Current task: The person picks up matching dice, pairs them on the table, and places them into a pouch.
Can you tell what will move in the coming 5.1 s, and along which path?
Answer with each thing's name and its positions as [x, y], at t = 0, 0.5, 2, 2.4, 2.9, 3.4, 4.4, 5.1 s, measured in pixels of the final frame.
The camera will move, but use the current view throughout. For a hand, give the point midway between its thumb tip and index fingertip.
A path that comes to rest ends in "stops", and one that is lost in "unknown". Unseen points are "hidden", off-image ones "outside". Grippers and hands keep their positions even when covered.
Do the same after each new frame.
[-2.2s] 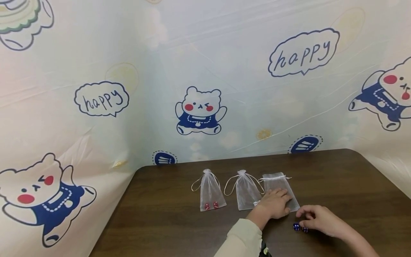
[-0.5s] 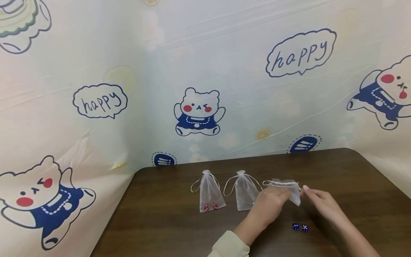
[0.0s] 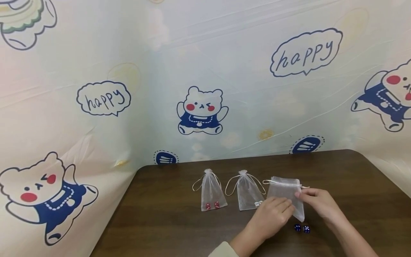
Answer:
sheer white drawstring pouch: [285, 197] [289, 191] [268, 201] [267, 198] [266, 201] [269, 204] [268, 200] [266, 196]
blue die with white pips: [306, 229] [306, 229] [306, 229] [307, 229] [307, 212] [297, 177] [257, 213] [262, 211]
left hand: [287, 208] [270, 189] [256, 186] [254, 185] [254, 187] [259, 190] [259, 188] [256, 185]
right hand: [291, 196] [299, 188] [295, 220] [301, 230] [302, 215] [292, 180] [278, 182] [286, 202]

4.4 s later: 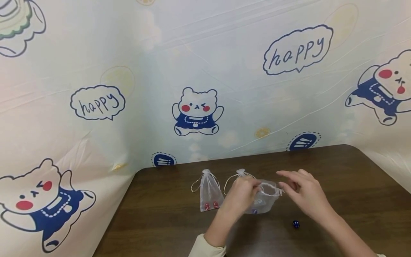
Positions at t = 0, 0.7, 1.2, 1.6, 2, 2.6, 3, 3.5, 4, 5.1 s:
sheer white drawstring pouch: [265, 198] [263, 195] [263, 196] [262, 196] [264, 197] [267, 200] [269, 202] [271, 204] [272, 205] [271, 202]
blue die with white pips: [254, 211] [258, 209] [258, 210] [259, 210] [259, 211] [261, 214] [263, 216] [265, 219] [265, 218] [265, 215]
blue die with white pips: [296, 224] [296, 224] [296, 224] [297, 222] [296, 207] [299, 187] [301, 179] [289, 179] [278, 187] [270, 215]
left hand: [256, 186] [253, 184] [253, 184] [253, 185] [254, 186] [257, 189] [260, 191] [262, 194] stops
right hand: [274, 180] [283, 199] [289, 223] [293, 224] [292, 209] [295, 189] [297, 183] [284, 183] [275, 189] [288, 195]

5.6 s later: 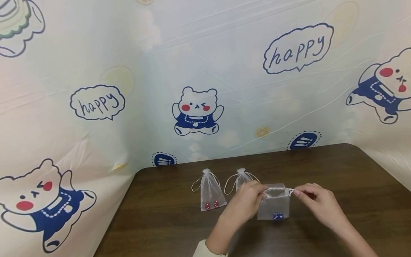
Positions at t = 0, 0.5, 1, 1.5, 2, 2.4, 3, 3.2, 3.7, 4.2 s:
sheer white drawstring pouch: [274, 202] [281, 199] [277, 197] [271, 195] [269, 199] [273, 195] [280, 191] [284, 192] [282, 190] hidden
blue die with white pips: [275, 216] [284, 213] [277, 207] [267, 203] [265, 208] [272, 205] [280, 200] [285, 203] [285, 204] hidden
blue die with white pips: [281, 216] [289, 215] [282, 208] [272, 205] [269, 211] [276, 208] [285, 201] [290, 204] [289, 204] hidden
left hand: [262, 193] [257, 192] [253, 194] [241, 190] [238, 191] [239, 192] [250, 196] [254, 199] [252, 192] unknown
right hand: [289, 193] [298, 187] [302, 186] [310, 184] [309, 184] [313, 180] [314, 170] [313, 165] [308, 165] unknown

